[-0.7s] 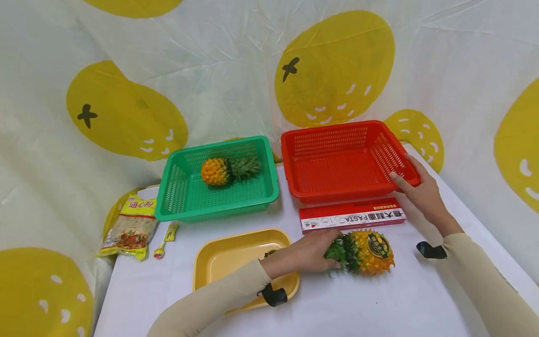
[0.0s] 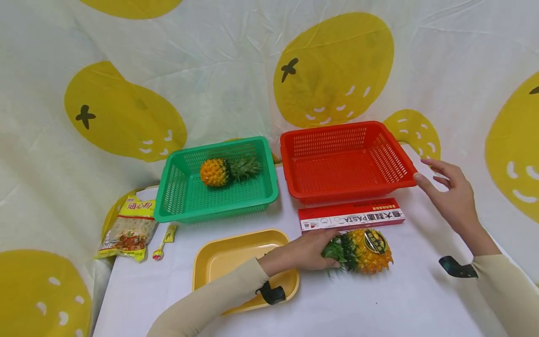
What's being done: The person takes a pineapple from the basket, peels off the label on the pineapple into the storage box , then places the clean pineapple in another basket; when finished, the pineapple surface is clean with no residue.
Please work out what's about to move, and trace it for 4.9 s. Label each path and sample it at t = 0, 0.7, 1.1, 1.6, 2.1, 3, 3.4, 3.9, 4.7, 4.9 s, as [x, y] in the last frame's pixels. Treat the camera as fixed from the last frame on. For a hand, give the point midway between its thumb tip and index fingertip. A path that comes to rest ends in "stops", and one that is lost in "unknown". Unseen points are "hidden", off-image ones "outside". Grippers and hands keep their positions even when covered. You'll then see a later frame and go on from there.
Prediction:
round black and gold label: [375, 242] [375, 242] [375, 242] [375, 242] [375, 242] [374, 239] [374, 237] [343, 225] [273, 236] [266, 245]
left hand: [349, 249] [349, 248] [348, 248] [349, 249] [352, 236] [371, 235] [371, 233] [338, 225] [270, 235] [264, 243]
right hand: [426, 169] [376, 234] [371, 241] stops

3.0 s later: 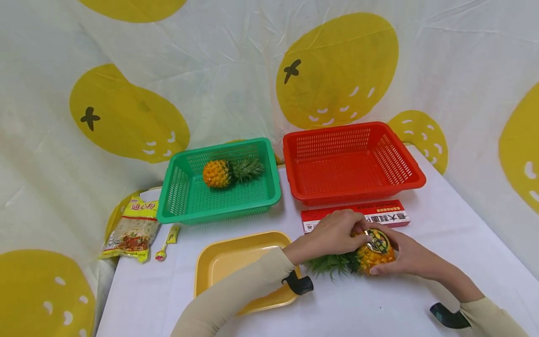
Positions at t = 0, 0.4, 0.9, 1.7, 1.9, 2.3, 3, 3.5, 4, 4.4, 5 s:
round black and gold label: [377, 242] [378, 240] [345, 228] [274, 238] [268, 246] [262, 266] [257, 275] stops
left hand: [375, 238] [374, 235] [341, 227] [272, 236] [266, 245] [261, 261] [255, 269] [255, 266] [278, 251] [320, 245] [365, 249]

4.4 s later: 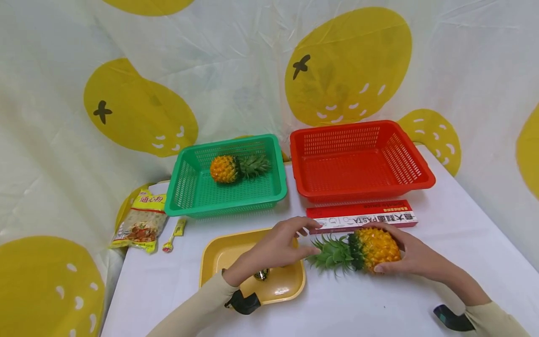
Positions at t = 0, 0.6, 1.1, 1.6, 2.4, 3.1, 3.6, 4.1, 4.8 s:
left hand: [325, 242] [370, 247] [370, 250] [372, 253] [372, 252] [372, 254] [371, 254] [373, 255] [375, 249]
right hand: [379, 245] [380, 245] [380, 245] [379, 245] [416, 191] [417, 170] stops

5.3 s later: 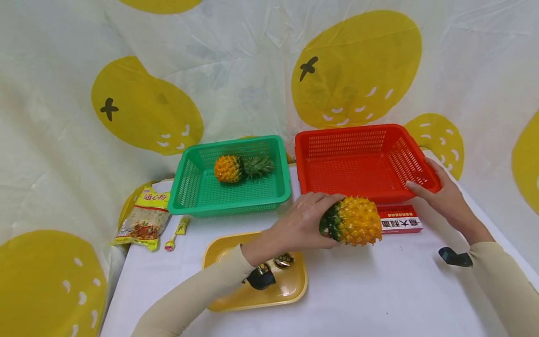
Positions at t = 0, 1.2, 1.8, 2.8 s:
pineapple with leafy crown: [349, 221] [255, 172] [259, 176] [260, 185]
left hand: [348, 223] [256, 174] [259, 177] [260, 186]

